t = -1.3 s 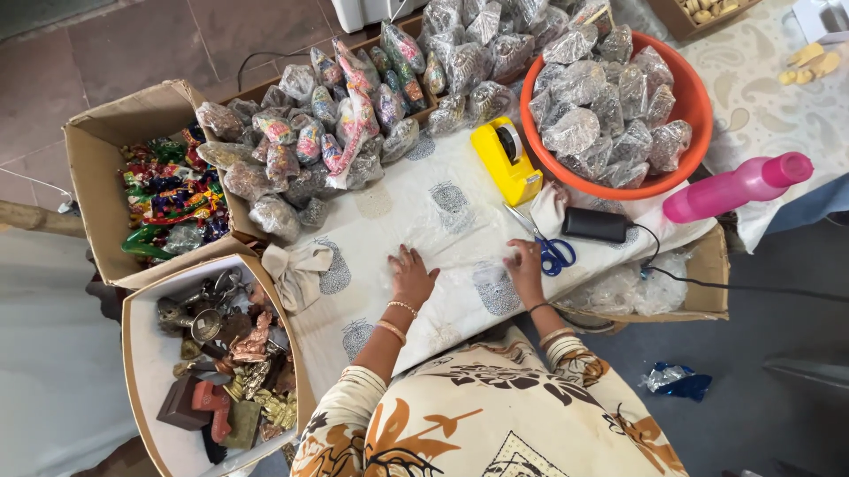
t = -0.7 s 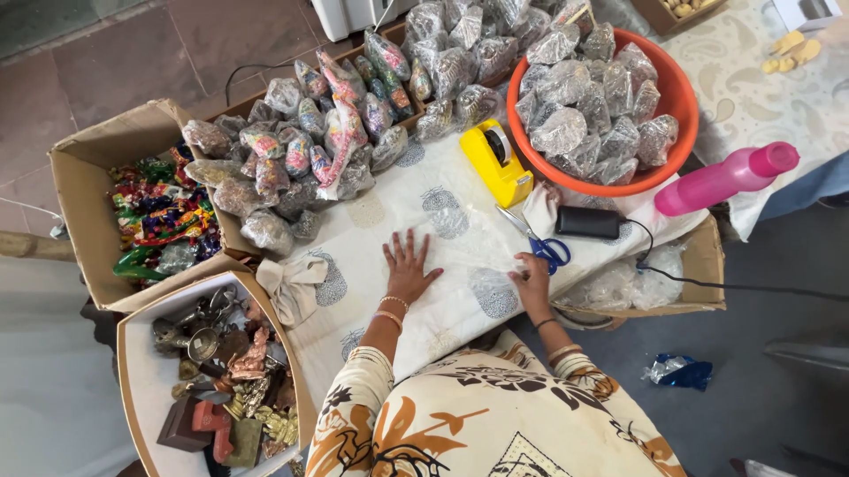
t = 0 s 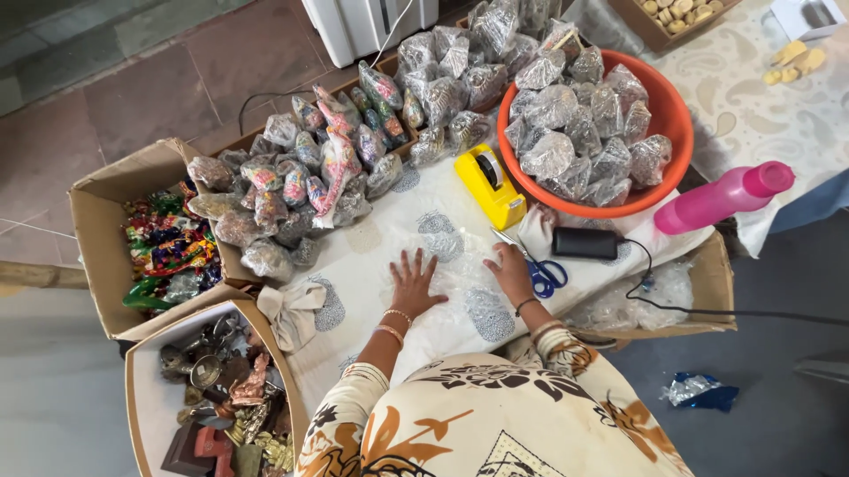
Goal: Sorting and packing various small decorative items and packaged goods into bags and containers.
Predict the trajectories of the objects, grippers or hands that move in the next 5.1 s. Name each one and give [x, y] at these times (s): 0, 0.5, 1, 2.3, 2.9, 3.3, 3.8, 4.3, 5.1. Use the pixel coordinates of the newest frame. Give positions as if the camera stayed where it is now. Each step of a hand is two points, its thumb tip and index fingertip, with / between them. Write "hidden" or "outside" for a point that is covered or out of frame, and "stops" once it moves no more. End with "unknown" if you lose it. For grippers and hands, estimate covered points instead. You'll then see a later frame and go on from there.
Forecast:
clear plastic sheet: [448, 261] [446, 260] [438, 258] [423, 259] [424, 249] [424, 258] [431, 262] [415, 258] [435, 258]
left hand: [449, 298]/[434, 254] [447, 307]/[432, 260] [445, 305]/[427, 258] [418, 278]/[401, 261] [448, 273]/[418, 239] [447, 256]/[445, 227] [450, 259]/[444, 230] [445, 313]/[444, 290] [444, 316]/[430, 282]
right hand: [488, 259]/[498, 249] [505, 247]/[502, 246] [471, 231]/[477, 231] [497, 270]/[503, 263] [477, 254]/[482, 247] [473, 264]/[475, 253] [499, 285]/[501, 280] [460, 288]/[464, 256] [515, 273]/[518, 258]

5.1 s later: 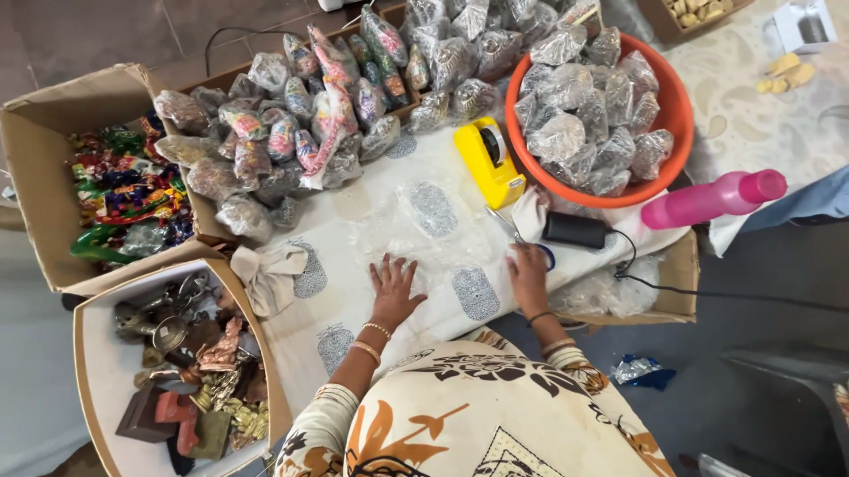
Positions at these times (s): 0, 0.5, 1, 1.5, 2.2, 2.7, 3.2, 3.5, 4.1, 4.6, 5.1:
clear plastic sheet: [422, 236] [418, 235] [429, 255] [433, 263] [425, 217] [426, 229] [428, 229] [427, 226] [431, 229] [438, 230] [433, 239]
left hand: [426, 297]/[415, 261] [421, 304]/[427, 283] [404, 310]/[404, 306] [378, 243]/[377, 240] [389, 242]/[359, 225] [383, 266]/[375, 255] [411, 264]/[405, 244] [444, 270]/[436, 224] [441, 264]/[434, 227] [472, 275]/[473, 274] [469, 296]/[472, 293]
right hand: [503, 261]/[508, 246] [456, 273]/[452, 243] [478, 288]/[472, 270] [486, 233]/[490, 240] [478, 227]/[492, 216] [473, 237]/[488, 226] [470, 249]/[482, 229] [482, 255]/[490, 235] [498, 254]/[498, 253] stops

